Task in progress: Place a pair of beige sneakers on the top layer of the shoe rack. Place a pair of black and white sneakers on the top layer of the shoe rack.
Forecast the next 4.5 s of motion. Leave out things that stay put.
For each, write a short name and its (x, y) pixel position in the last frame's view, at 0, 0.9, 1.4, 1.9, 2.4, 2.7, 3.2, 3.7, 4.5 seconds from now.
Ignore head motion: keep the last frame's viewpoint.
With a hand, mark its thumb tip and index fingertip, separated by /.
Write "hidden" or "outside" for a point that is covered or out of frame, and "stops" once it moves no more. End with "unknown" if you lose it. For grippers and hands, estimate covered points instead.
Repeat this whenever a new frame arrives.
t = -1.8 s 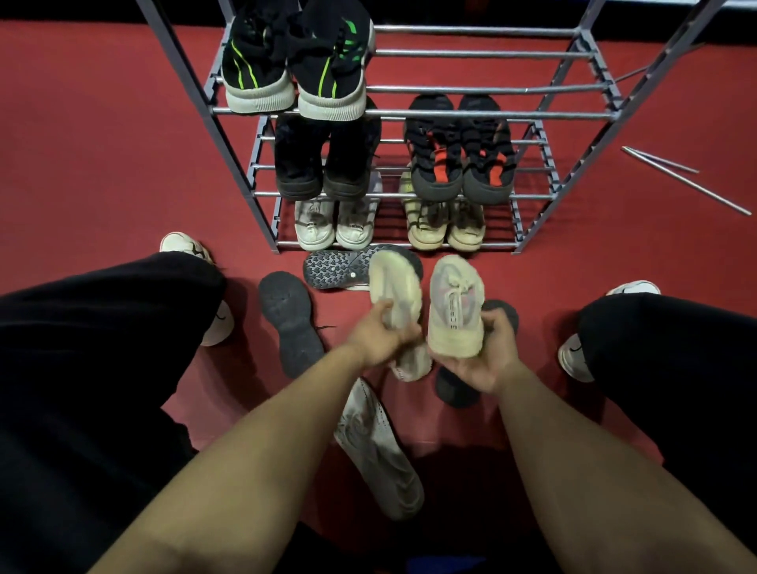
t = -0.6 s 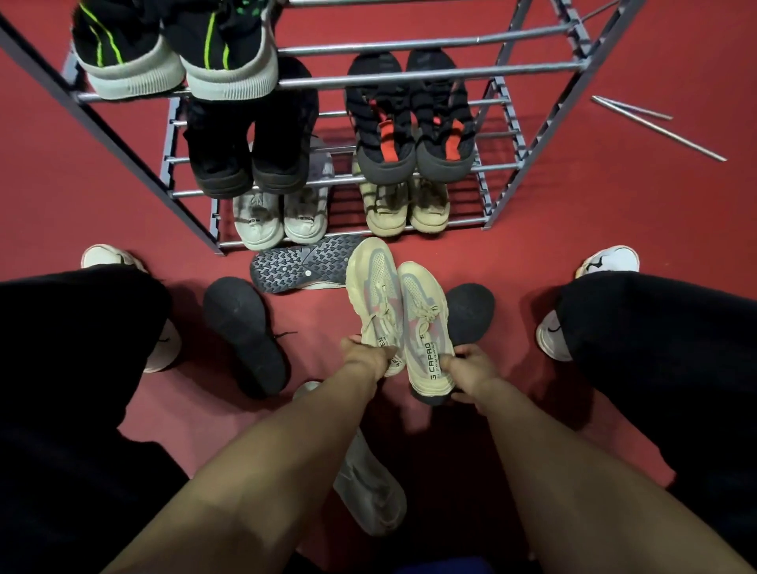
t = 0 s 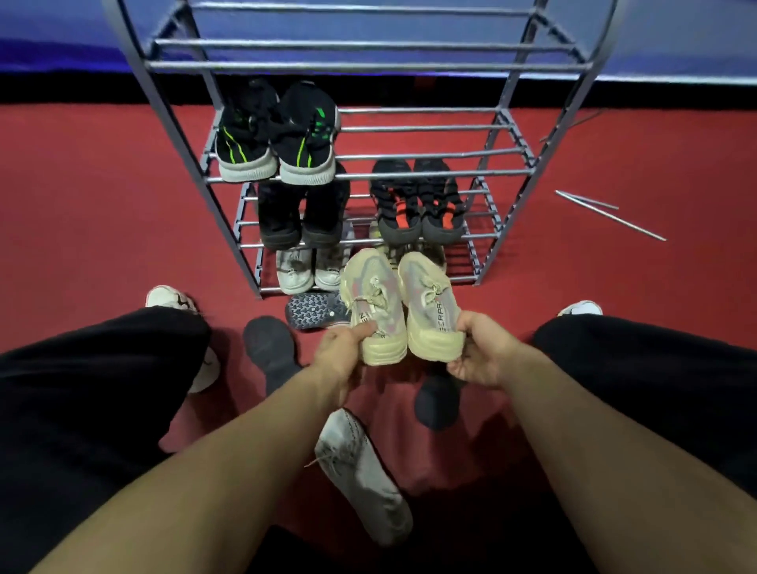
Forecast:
beige sneaker: (374, 305) (406, 122) (411, 129) (407, 155) stops
beige sneaker: (429, 305) (465, 122) (458, 129) (458, 152) stops
black and white sneaker: (273, 352) (273, 352) (273, 352) (273, 352) (276, 360) (285, 340) (295, 355) (297, 350) (313, 335)
black and white sneaker: (438, 395) (438, 395) (438, 395) (438, 395) (454, 377) (416, 355) (423, 361) (425, 367) (388, 305)
left hand: (377, 325)/(375, 335) (405, 131)/(402, 152) (397, 137)/(376, 155) (340, 332)/(343, 331) (297, 396)/(269, 416) (312, 386)/(278, 389) (290, 389)/(290, 409) (316, 379)/(306, 390) (308, 334)/(304, 351)
right hand: (449, 337)/(438, 330) (482, 150)/(477, 146) (484, 146)/(476, 158) (434, 335)/(435, 340) (418, 398)/(442, 403) (413, 380)/(440, 376) (444, 390)/(469, 385) (442, 402)/(478, 391) (396, 318)/(389, 333)

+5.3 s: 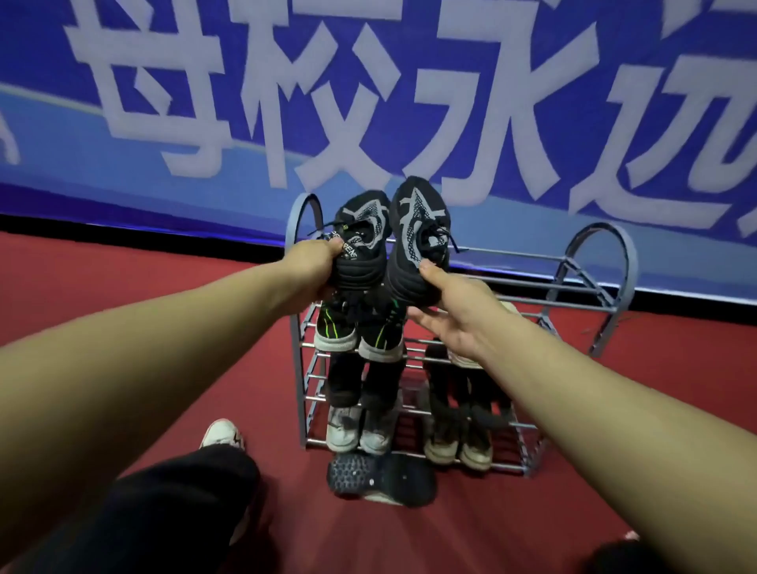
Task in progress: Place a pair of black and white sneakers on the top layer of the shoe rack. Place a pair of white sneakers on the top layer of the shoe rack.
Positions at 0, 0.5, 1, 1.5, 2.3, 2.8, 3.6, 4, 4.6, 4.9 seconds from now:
black and white sneaker: (360, 243) (351, 255) stops
black and white sneaker: (418, 238) (394, 250) (396, 254) (401, 258) stops
white sneaker: (381, 478) (381, 478) (381, 478) (381, 478) (381, 478) (381, 478) (451, 506) outside outside outside
left hand: (343, 240)/(347, 252) (334, 251)/(339, 271) (332, 244)/(340, 266) (351, 297)/(349, 293) outside (345, 526)/(348, 521) outside outside outside outside
right hand: (415, 264)/(410, 269) (395, 251)/(397, 263) (393, 254)/(397, 272) (407, 306)/(415, 296) (414, 513)/(435, 516) (412, 474)/(426, 483) (443, 454)/(449, 452) (449, 529)/(459, 525) outside outside

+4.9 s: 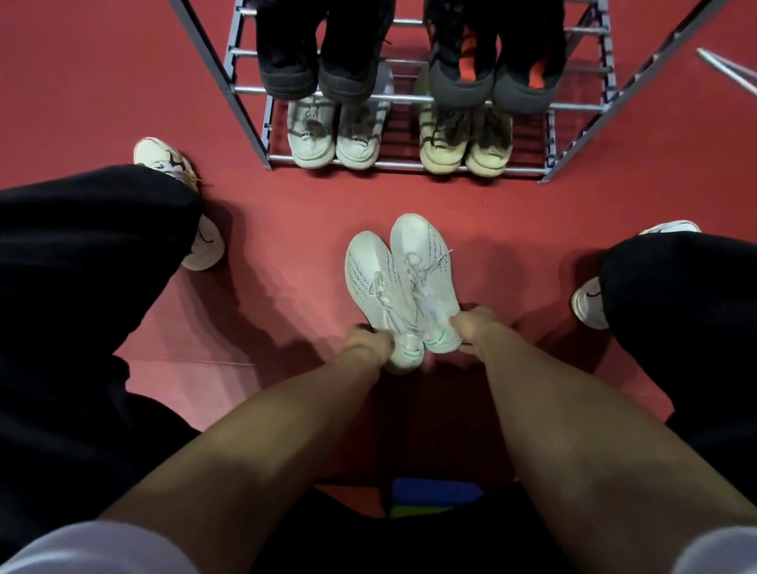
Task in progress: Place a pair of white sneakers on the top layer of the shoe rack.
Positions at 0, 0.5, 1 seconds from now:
white sneaker: (382, 298) (376, 218) outside
white sneaker: (426, 282) (448, 212) outside
left hand: (393, 333)/(376, 334) (363, 258)/(357, 262) outside
right hand: (453, 323)/(451, 322) (465, 253)/(462, 251) outside

